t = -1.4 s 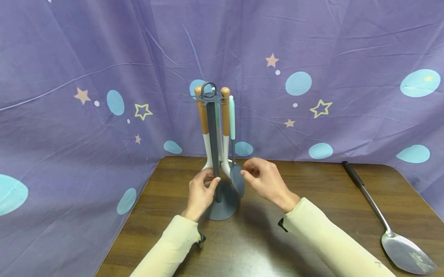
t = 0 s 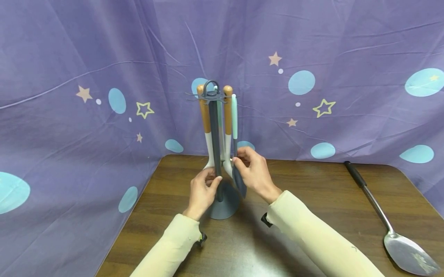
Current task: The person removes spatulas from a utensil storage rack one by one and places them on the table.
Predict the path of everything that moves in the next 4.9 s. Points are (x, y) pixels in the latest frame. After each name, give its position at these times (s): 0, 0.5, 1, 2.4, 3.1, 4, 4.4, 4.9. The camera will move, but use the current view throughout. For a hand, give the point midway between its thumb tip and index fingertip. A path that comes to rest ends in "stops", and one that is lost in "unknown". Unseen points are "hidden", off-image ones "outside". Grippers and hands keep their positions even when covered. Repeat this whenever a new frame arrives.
gray spatula with mint handle: (236, 152) (238, 152) (244, 151) (275, 170) (296, 179) (312, 185) (325, 186) (336, 185)
right hand: (230, 156) (232, 158) (237, 157) (268, 175) (289, 184) (305, 189) (317, 189) (328, 187)

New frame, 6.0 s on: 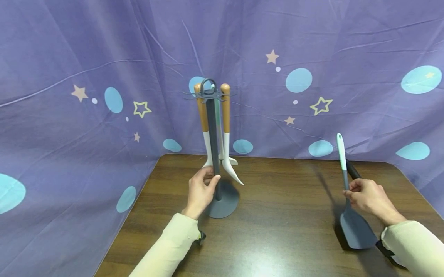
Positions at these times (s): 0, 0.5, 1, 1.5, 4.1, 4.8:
gray spatula with mint handle: (347, 189) (348, 192) (345, 193) (342, 195) (335, 196) (336, 198)
right hand: (341, 194) (343, 198) (341, 200) (338, 200) (334, 198) (326, 192)

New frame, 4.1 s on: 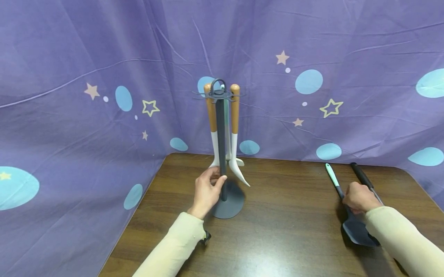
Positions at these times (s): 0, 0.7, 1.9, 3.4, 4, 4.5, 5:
right hand: (343, 202) (335, 196) (323, 188) (285, 192) (272, 186) (259, 180) (250, 174)

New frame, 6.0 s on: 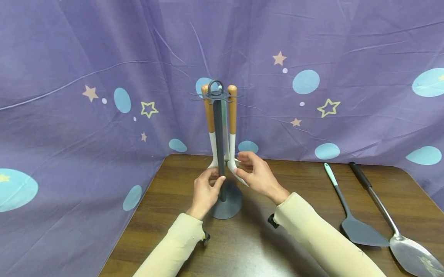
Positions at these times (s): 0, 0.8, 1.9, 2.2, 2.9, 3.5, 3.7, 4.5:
white spatula with wooden handle: (232, 141) (233, 141) (237, 148) (238, 152) (239, 156) (240, 158) stops
right hand: (231, 162) (226, 155) (230, 164) (232, 166) (233, 169) stops

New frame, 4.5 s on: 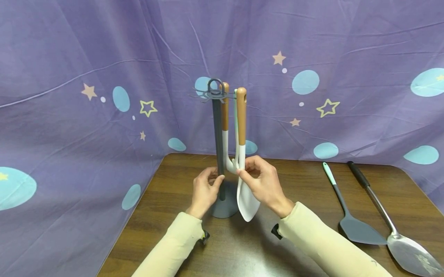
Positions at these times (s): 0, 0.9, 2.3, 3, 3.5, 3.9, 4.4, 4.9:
white spatula with wooden handle: (242, 156) (253, 160) (285, 169) (303, 176) (313, 183) (318, 190) (321, 194) (321, 196)
right hand: (235, 169) (245, 172) (277, 178) (295, 184) (306, 190) (312, 195) (315, 199) (315, 201)

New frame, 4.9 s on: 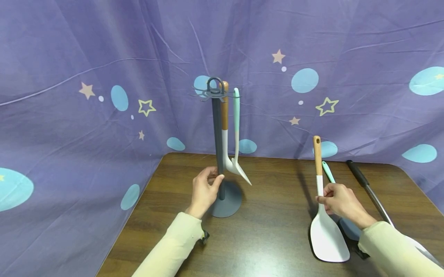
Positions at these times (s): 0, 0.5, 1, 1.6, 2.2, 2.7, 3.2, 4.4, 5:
white spatula with wooden handle: (321, 195) (317, 195) (314, 195) (313, 197) stops
right hand: (315, 200) (312, 201) (310, 201) (308, 202) (309, 202) (309, 201) (308, 201) (308, 195) (302, 186)

